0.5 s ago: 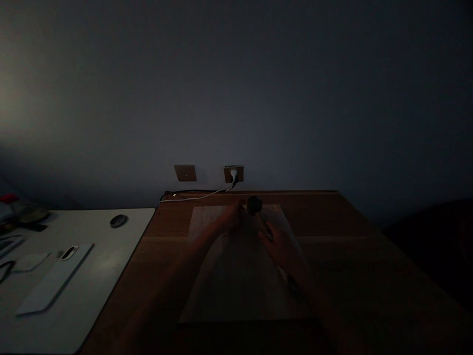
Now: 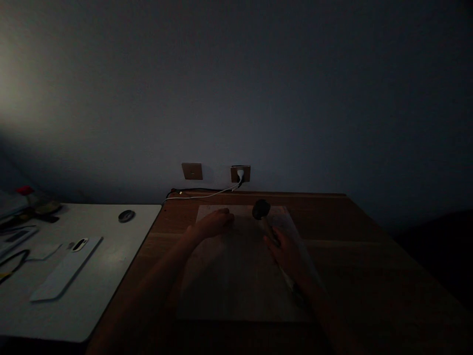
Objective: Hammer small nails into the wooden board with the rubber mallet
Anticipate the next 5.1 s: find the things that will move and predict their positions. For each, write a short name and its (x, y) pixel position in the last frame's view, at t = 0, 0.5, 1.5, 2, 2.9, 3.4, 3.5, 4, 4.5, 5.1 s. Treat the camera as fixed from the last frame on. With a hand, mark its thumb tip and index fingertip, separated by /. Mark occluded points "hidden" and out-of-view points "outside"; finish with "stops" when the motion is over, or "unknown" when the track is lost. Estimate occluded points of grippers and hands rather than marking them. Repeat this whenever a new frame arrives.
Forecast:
rubber mallet with black head and white handle: (275, 238) (280, 241) (281, 241) (268, 235) (270, 236) (270, 236) (272, 236) (271, 237) (270, 237) (257, 234)
left hand: (224, 227)/(230, 226) (231, 221)/(239, 216) (242, 219)/(247, 215) (243, 219)/(249, 208) (237, 220)/(241, 214) (229, 222)/(233, 222) (229, 217)/(234, 218) (233, 216)/(240, 218) (234, 218)/(241, 217) (235, 219)/(240, 208)
right hand: (264, 235)/(263, 232) (271, 238)/(271, 240) (270, 237)/(272, 243) (258, 232)/(258, 229) unknown

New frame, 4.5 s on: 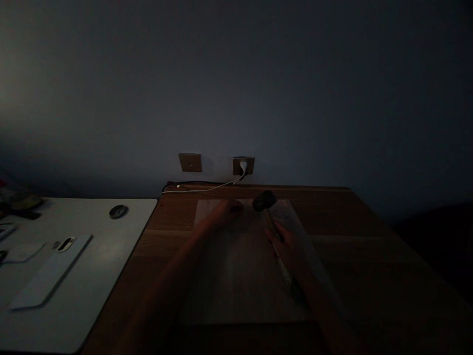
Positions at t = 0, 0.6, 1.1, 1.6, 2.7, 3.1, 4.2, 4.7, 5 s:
rubber mallet with black head and white handle: (276, 235) (263, 231) (259, 233) (260, 234) (266, 232) (266, 231) (252, 235) (253, 235) (257, 233)
left hand: (237, 214)/(244, 212) (237, 215)/(243, 203) (238, 214)/(242, 199) (231, 222)/(230, 221) (223, 212)/(230, 208) (229, 212)/(233, 211) (229, 214)/(234, 201) (225, 225)/(225, 220) (230, 232)/(230, 228)
right hand: (266, 229)/(266, 232) (252, 229)/(251, 229) (249, 232)/(246, 228) (249, 232)/(247, 225) (255, 226)/(256, 230) (255, 227)/(256, 230) (241, 232)/(240, 230) (242, 232)/(241, 226) (245, 229)/(245, 226)

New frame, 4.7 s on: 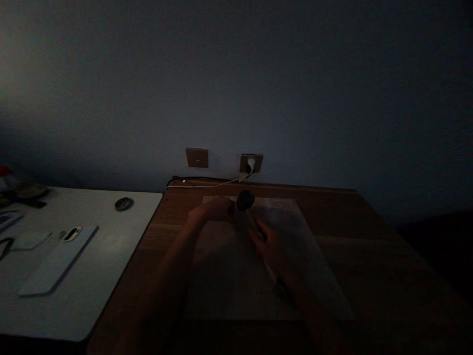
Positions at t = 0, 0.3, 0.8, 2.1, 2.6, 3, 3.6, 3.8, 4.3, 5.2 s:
rubber mallet with black head and white handle: (259, 233) (263, 231) (264, 231) (253, 231) (262, 229) (262, 229) (260, 231) (259, 232) (259, 233) (242, 230)
left hand: (231, 222)/(231, 217) (235, 229)/(236, 225) (222, 206)/(226, 209) (228, 209)/(234, 196) (228, 218)/(226, 213) (234, 228)/(241, 223) (219, 209)/(224, 206) (220, 209)/(224, 206) (219, 211)/(225, 208) (221, 211)/(223, 197)
right hand: (249, 229)/(247, 223) (253, 226)/(251, 223) (253, 226)/(253, 230) (242, 229)/(241, 231) (250, 223)/(251, 229) (253, 223)/(251, 222) (252, 226)/(251, 229) (250, 226)/(250, 229) (248, 228)/(248, 230) (231, 230)/(231, 231)

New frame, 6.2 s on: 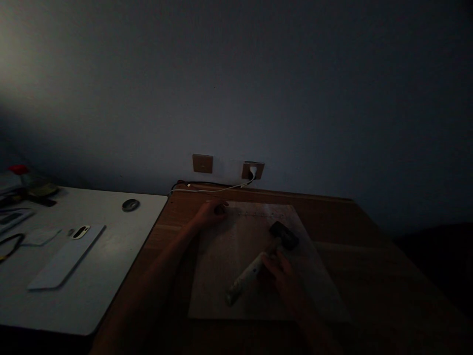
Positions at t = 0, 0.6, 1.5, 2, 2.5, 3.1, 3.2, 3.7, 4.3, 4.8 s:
rubber mallet with black head and white handle: (268, 254) (370, 251) (370, 251) (370, 251) (370, 251) (269, 246) (270, 246) (287, 248) stops
light wooden board: (259, 256) (258, 257) (355, 255) (346, 256) (291, 253) (263, 249) stops
left hand: (226, 216)/(228, 208) (199, 267)/(213, 233) (318, 276)/(318, 248) (313, 273)/(312, 251) (249, 261)/(256, 246) (229, 257)/(235, 242) (228, 256)/(234, 241) (235, 221)/(237, 216) (233, 204)/(234, 201) (229, 208)/(233, 205)
right hand: (263, 255)/(266, 251) (286, 283)/(281, 265) unknown

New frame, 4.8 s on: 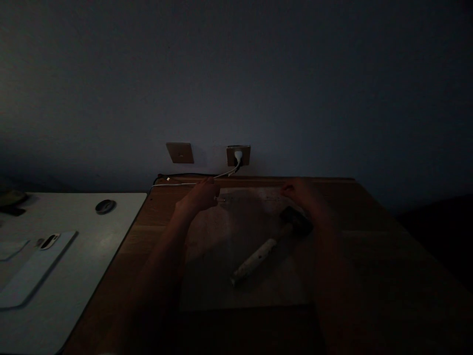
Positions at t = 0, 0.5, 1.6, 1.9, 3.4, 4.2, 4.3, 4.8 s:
left hand: (213, 201)/(217, 197) (213, 200)/(216, 198) (234, 210)/(235, 209) (223, 199)/(225, 197) (229, 199)/(228, 197) (230, 198)/(230, 198) stops
right hand: (282, 191)/(279, 193) (277, 198)/(279, 200) (255, 205)/(248, 208) (267, 196)/(266, 198) (258, 196)/(255, 198) (255, 197)/(254, 199) (253, 204)/(251, 206) (253, 197)/(255, 203)

